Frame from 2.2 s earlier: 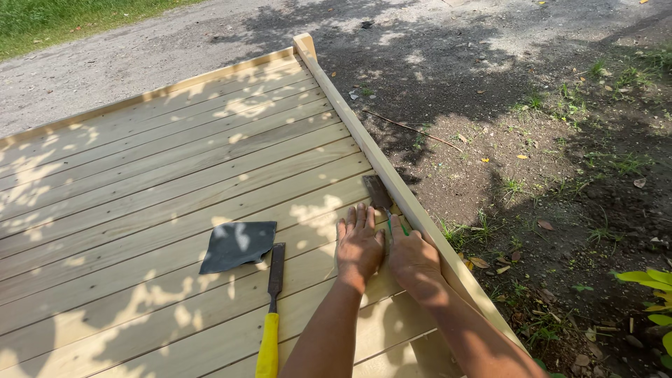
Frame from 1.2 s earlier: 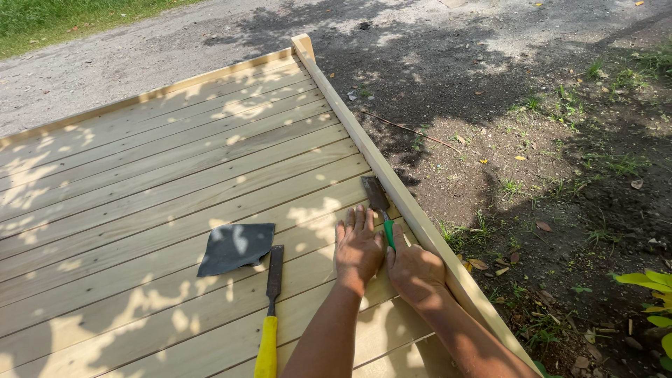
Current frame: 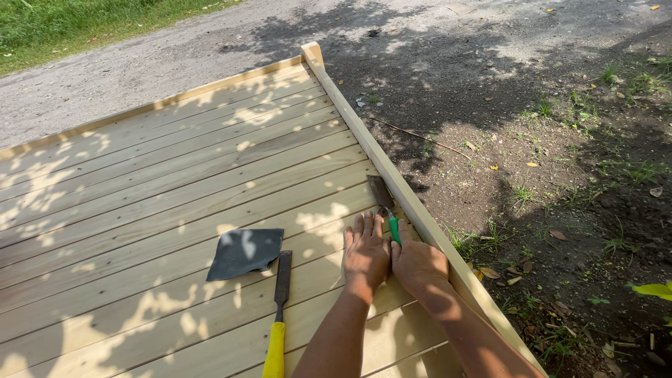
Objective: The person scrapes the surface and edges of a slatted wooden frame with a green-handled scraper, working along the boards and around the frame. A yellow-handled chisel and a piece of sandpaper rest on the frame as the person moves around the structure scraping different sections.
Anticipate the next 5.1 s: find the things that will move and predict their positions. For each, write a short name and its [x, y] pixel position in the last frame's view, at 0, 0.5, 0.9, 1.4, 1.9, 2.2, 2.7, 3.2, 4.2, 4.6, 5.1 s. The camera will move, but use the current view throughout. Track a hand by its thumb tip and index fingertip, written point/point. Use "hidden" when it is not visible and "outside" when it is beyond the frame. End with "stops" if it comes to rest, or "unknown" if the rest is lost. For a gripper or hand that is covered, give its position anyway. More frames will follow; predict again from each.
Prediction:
green-handled scraper: [392, 214] [400, 230] [392, 216] [397, 220] [391, 214] [393, 219] [398, 229] [408, 239] [406, 235] [409, 222] [401, 235]
right hand: [393, 242]/[403, 218] [405, 263]/[417, 237] [395, 243]/[405, 219] [399, 247]/[411, 224] [393, 240]/[403, 216] [397, 249]/[408, 224] [401, 261]/[413, 235] [416, 273]/[425, 248] [414, 264]/[424, 242] [416, 243]/[419, 226] [405, 266]/[416, 241]

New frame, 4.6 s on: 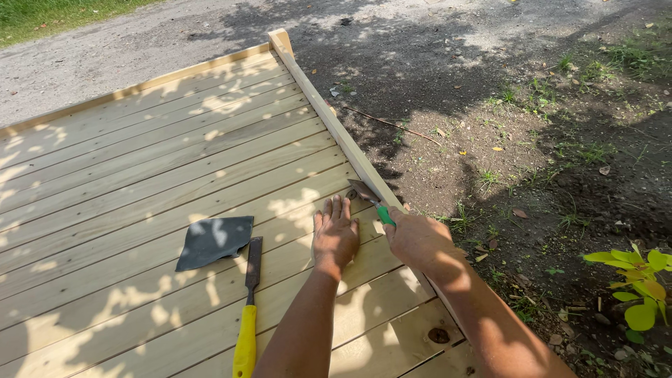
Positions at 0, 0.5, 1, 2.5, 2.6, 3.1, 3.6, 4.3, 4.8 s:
green-handled scraper: [379, 206] [373, 218] [375, 216] [371, 215] stops
right hand: [386, 225]/[389, 209] [377, 248]/[387, 224] [380, 245]/[390, 223] [375, 246]/[386, 222] [373, 243]/[384, 219] [378, 244]/[388, 222] [372, 243]/[384, 220] [376, 247]/[387, 222] [374, 241]/[384, 217]

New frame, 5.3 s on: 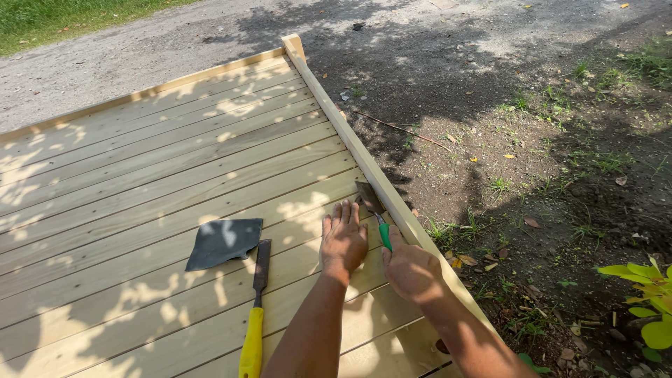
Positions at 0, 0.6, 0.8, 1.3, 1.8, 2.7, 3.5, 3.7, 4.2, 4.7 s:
green-handled scraper: [381, 220] [370, 206] [376, 214] [369, 206] [368, 206] [369, 203] [370, 200] [367, 209] [373, 207] [371, 204]
left hand: [365, 226]/[353, 204] [364, 227]/[354, 205] [365, 227]/[353, 205] [365, 228]/[354, 205] [368, 230]/[356, 207] [370, 230]/[357, 207] [369, 226]/[356, 205] [373, 236]/[357, 208] [368, 228]/[357, 205] [370, 228]/[357, 206]
right hand: [385, 249]/[395, 227] [371, 231]/[381, 208] [379, 246]/[391, 221] [371, 233]/[382, 209] [369, 232]/[381, 211] [372, 230]/[383, 207] [376, 223]/[381, 206] [373, 239]/[382, 216] [377, 229]/[387, 210] [372, 228]/[381, 207]

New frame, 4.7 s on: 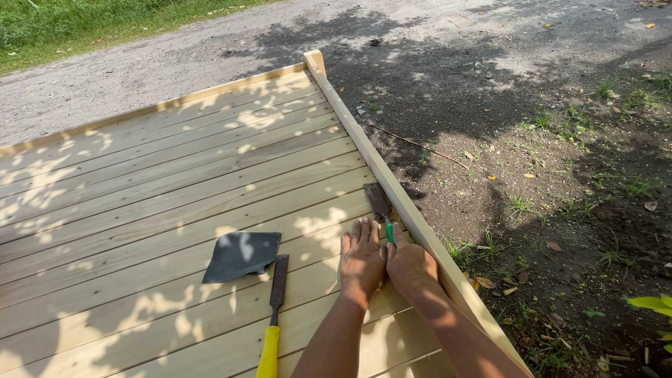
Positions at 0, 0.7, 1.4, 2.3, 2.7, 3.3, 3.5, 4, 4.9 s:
left hand: [387, 245]/[373, 221] [386, 244]/[375, 222] [386, 244]/[374, 222] [378, 251]/[372, 223] [377, 252]/[374, 222] [388, 216]/[383, 224] [382, 218]/[380, 232] [382, 221]/[379, 230] [385, 227]/[379, 232]
right hand: [388, 245]/[398, 223] [392, 244]/[401, 223] [391, 243]/[400, 222] [384, 238]/[393, 218] [384, 236]/[393, 217] [383, 248]/[394, 223] [382, 249]/[390, 223] [385, 256]/[391, 225] [385, 255]/[389, 235]

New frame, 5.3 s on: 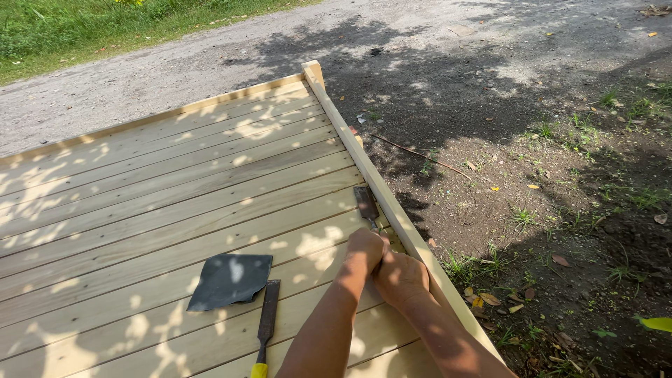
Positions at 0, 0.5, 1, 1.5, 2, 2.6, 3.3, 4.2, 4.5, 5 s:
left hand: [386, 233]/[377, 240] [377, 230]/[370, 233] [377, 235]/[373, 246] [386, 235]/[376, 239] [379, 226]/[374, 237] [382, 226]/[376, 235] [379, 221]/[374, 228] [387, 232]/[376, 239] [391, 241]/[378, 236] [383, 223]/[376, 232]
right hand: [380, 264]/[381, 260] [378, 255]/[381, 248] [384, 269]/[387, 258] [385, 262]/[388, 255] [383, 255]/[388, 242] [382, 259]/[386, 262] [375, 253]/[378, 254] [385, 263]/[389, 267] [383, 259]/[387, 263] [380, 251]/[385, 253]

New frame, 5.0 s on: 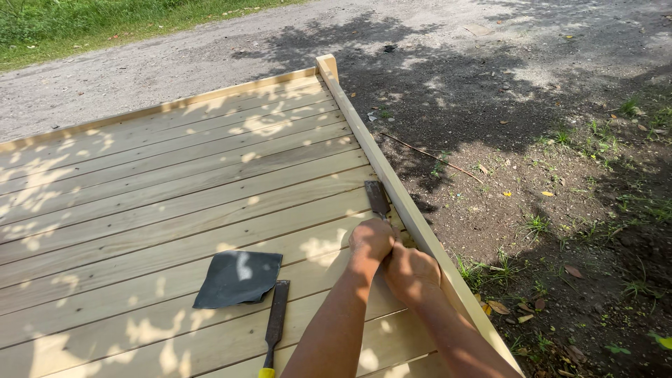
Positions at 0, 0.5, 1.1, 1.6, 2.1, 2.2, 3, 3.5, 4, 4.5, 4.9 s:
green-handled scraper: [385, 220] [389, 230] [382, 218] [386, 223] [396, 235] [396, 237] [374, 234] [363, 238] [357, 238] [352, 252] [350, 258]
left hand: [393, 225]/[384, 233] [391, 237]/[384, 242] [390, 230]/[384, 233] [384, 228]/[380, 235] [392, 266]/[377, 240] [393, 268]/[379, 240] [373, 268]/[356, 238] [353, 263]/[342, 246] [348, 266]/[329, 246] [339, 270]/[308, 259] [315, 276]/[288, 262]
right hand: [389, 254]/[394, 256] [395, 267]/[402, 249] [384, 253]/[389, 253] [395, 264]/[400, 229] [401, 271]/[413, 244] [403, 276]/[416, 246] [377, 273]/[393, 246] [363, 282]/[376, 249] [357, 282]/[369, 250] [352, 269]/[326, 270] [349, 278]/[321, 280]

